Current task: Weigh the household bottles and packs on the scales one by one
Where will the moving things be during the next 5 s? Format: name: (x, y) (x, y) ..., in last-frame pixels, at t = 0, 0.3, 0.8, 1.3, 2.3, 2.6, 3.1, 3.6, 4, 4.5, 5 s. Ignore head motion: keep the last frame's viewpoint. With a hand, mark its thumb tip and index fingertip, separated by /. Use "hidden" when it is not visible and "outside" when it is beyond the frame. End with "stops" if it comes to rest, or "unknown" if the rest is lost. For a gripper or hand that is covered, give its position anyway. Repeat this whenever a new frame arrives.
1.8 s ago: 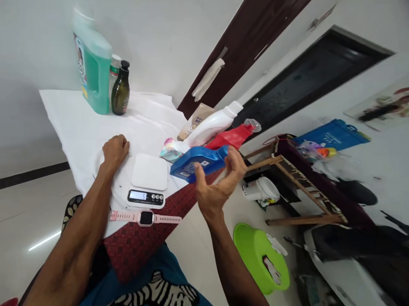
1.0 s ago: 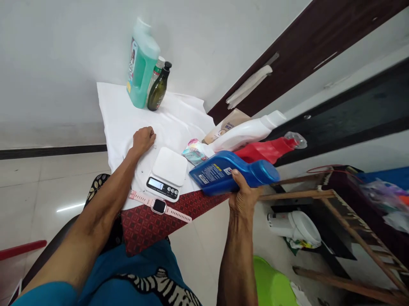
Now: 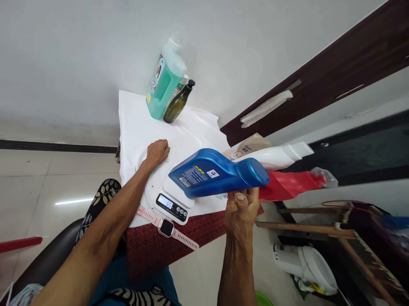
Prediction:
blue plastic bottle: (214, 173) (210, 167) (182, 110) (169, 107) stops
pack of wet wipes: (222, 196) (222, 196) (222, 196) (222, 196) (205, 172) (186, 180) (187, 181) (196, 147) (179, 135) stops
left hand: (166, 149)/(167, 150) (167, 148)/(167, 151) (166, 139)/(165, 145) stops
right hand: (232, 188)/(238, 171) (217, 160)/(224, 159) (188, 98)/(196, 98) (177, 113)/(195, 105) (199, 182)/(213, 164) (187, 188)/(202, 159) (193, 193)/(208, 165) (192, 149)/(204, 146) (180, 120)/(191, 125) (241, 166)/(257, 166) (258, 156)/(246, 157)

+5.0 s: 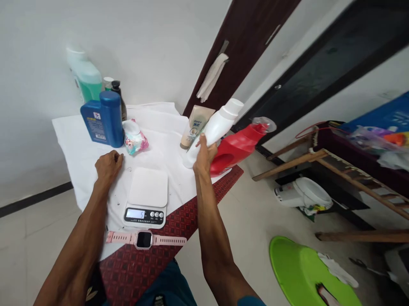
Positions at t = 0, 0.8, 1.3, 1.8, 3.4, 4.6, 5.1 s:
white detergent bottle: (214, 130) (201, 148) (156, 156) (160, 156) hidden (63, 89) (63, 89)
beige conditioner tube: (196, 126) (196, 126) (196, 126) (196, 126) (196, 126) (155, 143) (173, 141)
left hand: (121, 156)/(119, 160) (121, 158)/(121, 161) (121, 158)/(121, 162) (121, 160)/(122, 162) (107, 212)/(95, 202) (103, 211)/(86, 201) (106, 211)/(87, 199)
right hand: (202, 133)/(197, 138) (216, 160)/(216, 183) (170, 171)/(178, 188) (167, 175)/(170, 184) unknown

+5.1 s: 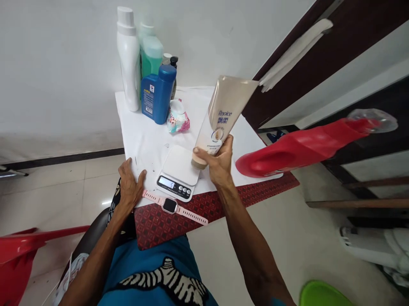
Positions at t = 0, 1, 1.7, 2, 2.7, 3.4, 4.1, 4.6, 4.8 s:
beige conditioner tube: (222, 119) (212, 137) (239, 98) (205, 77) (192, 76) stops
red detergent bottle: (307, 146) (307, 146) (307, 146) (307, 146) (307, 146) (301, 146) (292, 146) (212, 138) (213, 139)
right hand: (195, 148)/(215, 135) (189, 160)/(206, 140) (201, 117)/(209, 116) (186, 97)/(194, 95) (198, 103)/(205, 100) unknown

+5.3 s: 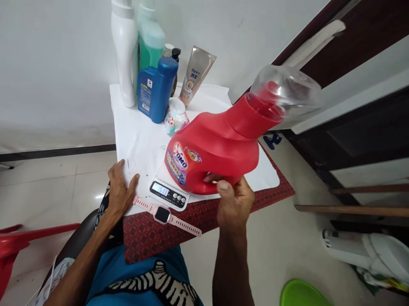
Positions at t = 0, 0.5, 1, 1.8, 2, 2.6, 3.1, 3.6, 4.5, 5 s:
pack of wet wipes: (176, 117) (176, 117) (176, 117) (176, 117) (176, 117) (174, 115) (197, 154) (180, 166) (181, 160) (277, 167)
red detergent bottle: (220, 146) (239, 123) (229, 98) (222, 77) (220, 74) stops
right hand: (220, 179)/(217, 178) (241, 130)/(239, 147) (232, 89)/(229, 103) (206, 95)/(223, 90) (187, 117)/(210, 105) (171, 112)/(182, 117) (201, 171)/(214, 158) (178, 192)/(199, 166) (180, 178)/(200, 163) (272, 170)/(294, 172)

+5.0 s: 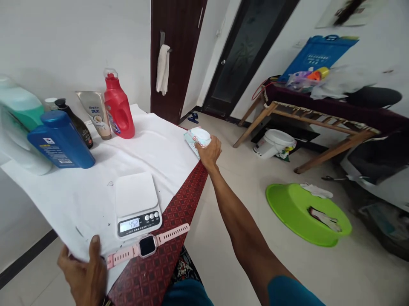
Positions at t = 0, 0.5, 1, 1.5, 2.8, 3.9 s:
blue plastic bottle: (61, 142) (61, 142) (66, 143) (78, 141) (131, 164) (180, 120)
left hand: (98, 234)/(68, 243) (73, 238)/(48, 246) (64, 144)/(31, 138) (81, 148)/(64, 142) (127, 191)/(104, 165) (183, 120)/(172, 121)
right hand: (195, 144)/(205, 137) (176, 158)/(179, 160) (180, 173)/(188, 185) (181, 175)/(187, 183) (184, 173)/(189, 182) (187, 171)/(190, 180)

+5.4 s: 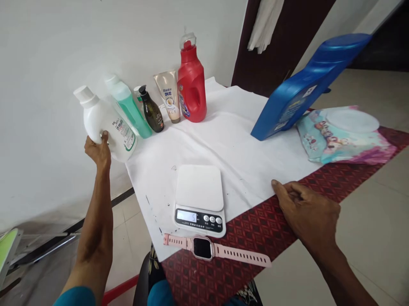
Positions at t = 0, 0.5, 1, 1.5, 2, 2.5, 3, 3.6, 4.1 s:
white detergent bottle: (107, 126) (94, 157) (196, 162) (206, 157) (206, 152) (370, 98) (353, 97) (342, 96) (342, 96)
left hand: (107, 131)/(100, 136) (93, 160)/(87, 166) (172, 173)/(150, 183) (175, 174)/(160, 177) (180, 170)/(163, 188) (360, 95)/(292, 115) (351, 108)/(286, 114) (136, 109)/(123, 110) (126, 99)/(128, 110)
right hand: (270, 178)/(282, 198) (272, 181)/(282, 197) (274, 181)/(282, 197) (279, 180)/(286, 197) (316, 180)/(299, 203) (343, 182)/(302, 199) (314, 180)/(288, 194) (290, 181)/(283, 192) (285, 176)/(282, 192)

